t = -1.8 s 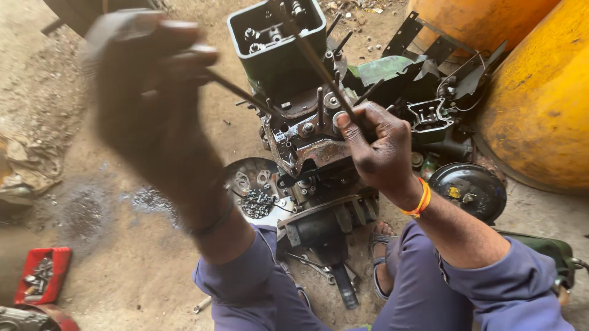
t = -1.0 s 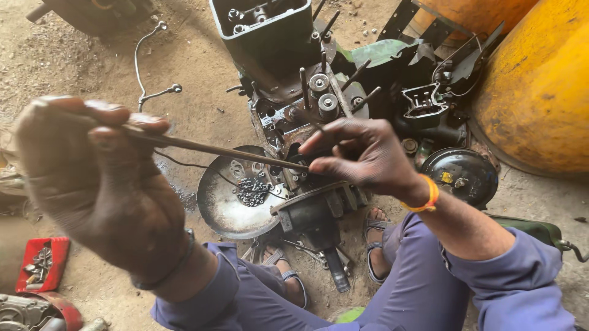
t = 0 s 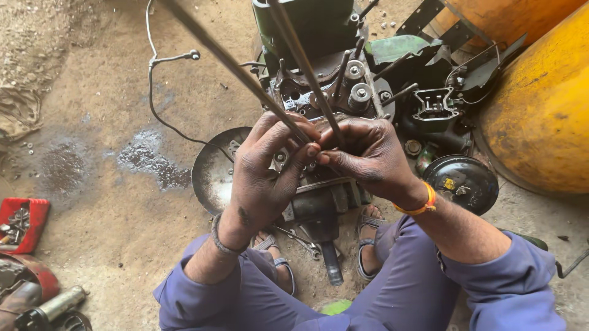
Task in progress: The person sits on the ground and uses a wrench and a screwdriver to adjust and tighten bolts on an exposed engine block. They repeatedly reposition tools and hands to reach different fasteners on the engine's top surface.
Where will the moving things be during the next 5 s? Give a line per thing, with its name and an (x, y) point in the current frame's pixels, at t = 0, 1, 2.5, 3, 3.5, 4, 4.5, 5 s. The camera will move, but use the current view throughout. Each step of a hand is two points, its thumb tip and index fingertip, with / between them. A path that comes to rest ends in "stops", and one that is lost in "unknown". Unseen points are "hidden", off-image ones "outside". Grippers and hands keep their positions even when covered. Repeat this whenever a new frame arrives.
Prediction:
long steel push rod: (244, 78) (229, 109) (201, 96) (203, 96) (204, 94) (205, 92) (206, 93) (183, 91)
long steel push rod: (306, 69) (400, 79) (376, 36) (373, 35) (375, 40) (373, 31) (430, 8) (397, 34)
left hand: (313, 150)/(315, 133) (295, 128)/(294, 122) (291, 127)/(296, 122) (291, 125)/(295, 121) (291, 125)/(292, 116) (290, 124)/(292, 115) (294, 121)/(299, 117) (292, 122)/(293, 116)
right hand: (322, 156)/(318, 144) (395, 97)/(388, 103) (387, 97)/(378, 104) (387, 97)/(377, 104) (388, 96)/(377, 103) (387, 94)/(378, 103) (425, 75)/(403, 88) (410, 81)/(391, 96)

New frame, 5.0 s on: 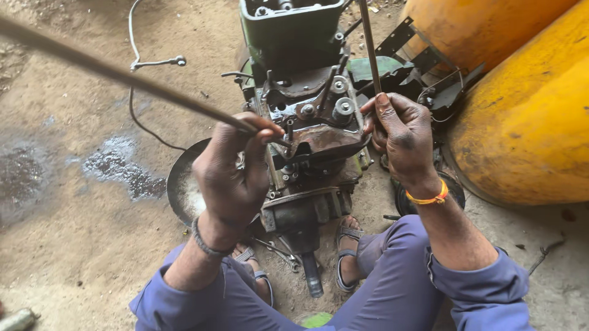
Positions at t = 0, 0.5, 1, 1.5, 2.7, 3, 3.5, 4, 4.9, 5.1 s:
long steel push rod: (147, 86) (180, 82) (173, 89) (174, 88) (185, 100) (183, 102) (219, 101) (213, 100) (161, 115) (208, 97)
long steel push rod: (371, 51) (367, 55) (368, 58) (368, 58) (373, 63) (373, 65) (386, 60) (383, 60) (417, 68) (449, 76)
right hand: (383, 96)/(365, 109) (380, 99)/(363, 114) (381, 97)/(364, 112) (381, 97)/(364, 112) (383, 95)/(366, 111) (385, 95)/(368, 110) (392, 92)/(375, 108) (391, 92)/(374, 107) (423, 85)/(398, 97) (459, 77)/(441, 67)

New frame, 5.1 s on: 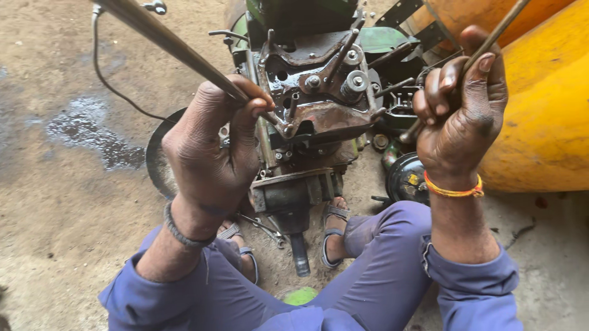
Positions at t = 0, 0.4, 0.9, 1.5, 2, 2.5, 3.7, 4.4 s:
long steel push rod: (193, 60) (201, 59) (218, 67) (242, 73) (240, 75) (243, 75) (443, 113) (479, 89)
long steel push rod: (474, 60) (448, 60) (503, 96) (499, 125) (499, 131) (499, 130) (415, 154) (479, 85)
left hand: (256, 96)/(255, 90) (261, 93)/(257, 87) (264, 92)/(257, 85) (269, 92)/(259, 87) (272, 95)/(262, 90) (277, 101)/(267, 96) (360, 172)/(359, 149) (321, 114)/(302, 90)
right hand: (486, 63)/(466, 49) (468, 76)/(464, 51) (529, 97)/(512, 96) outside/(561, 179) outside/(559, 184) outside/(559, 186) (496, 122)/(453, 110) (490, 72)/(491, 66)

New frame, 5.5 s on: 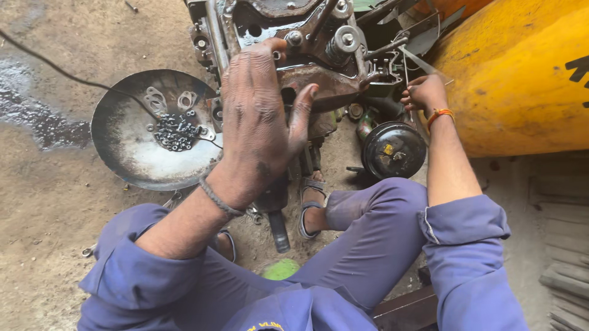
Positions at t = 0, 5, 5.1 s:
left hand: (309, 89)/(279, 45) (222, 183)/(222, 184) (224, 184)/(224, 185)
right hand: (407, 87)/(400, 87) (323, 76)/(293, 35) (342, 68)/(299, 22)

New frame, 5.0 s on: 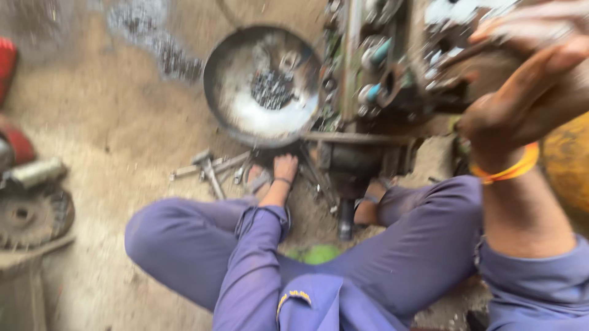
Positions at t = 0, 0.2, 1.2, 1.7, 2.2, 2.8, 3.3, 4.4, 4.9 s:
large double-ended ring wrench: hidden hidden (275, 154) outside outside outside outside outside outside
left hand: (299, 153)/(298, 154) (301, 155)/(301, 156) (267, 169)/(271, 152) outside/(428, 34) outside outside outside outside outside
right hand: (577, 78)/(521, 12) outside (353, 188)/(350, 123) (389, 102)/(380, 76) (421, 96)/(455, 50) (459, 74)/(501, 45) (454, 66)/(469, 57) (462, 61)/(478, 61) (458, 68)/(475, 62)

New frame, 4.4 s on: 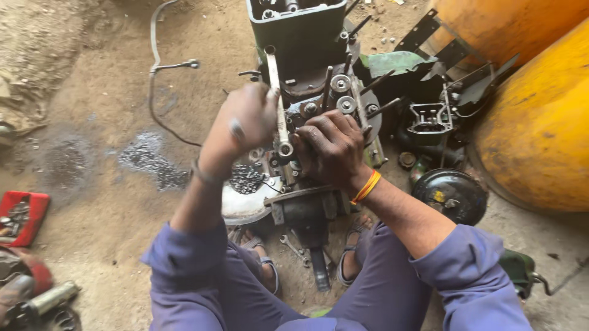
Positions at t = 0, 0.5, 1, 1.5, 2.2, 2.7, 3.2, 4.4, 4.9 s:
large double-ended ring wrench: (278, 101) (263, 60) (203, 42) (246, 80) hidden hidden (251, 50) (216, 69) (213, 59)
left hand: (275, 88)/(270, 101) (260, 62)/(269, 80) (246, 34)/(235, 48) (252, 86)/(243, 86) (247, 45)/(257, 56) unknown

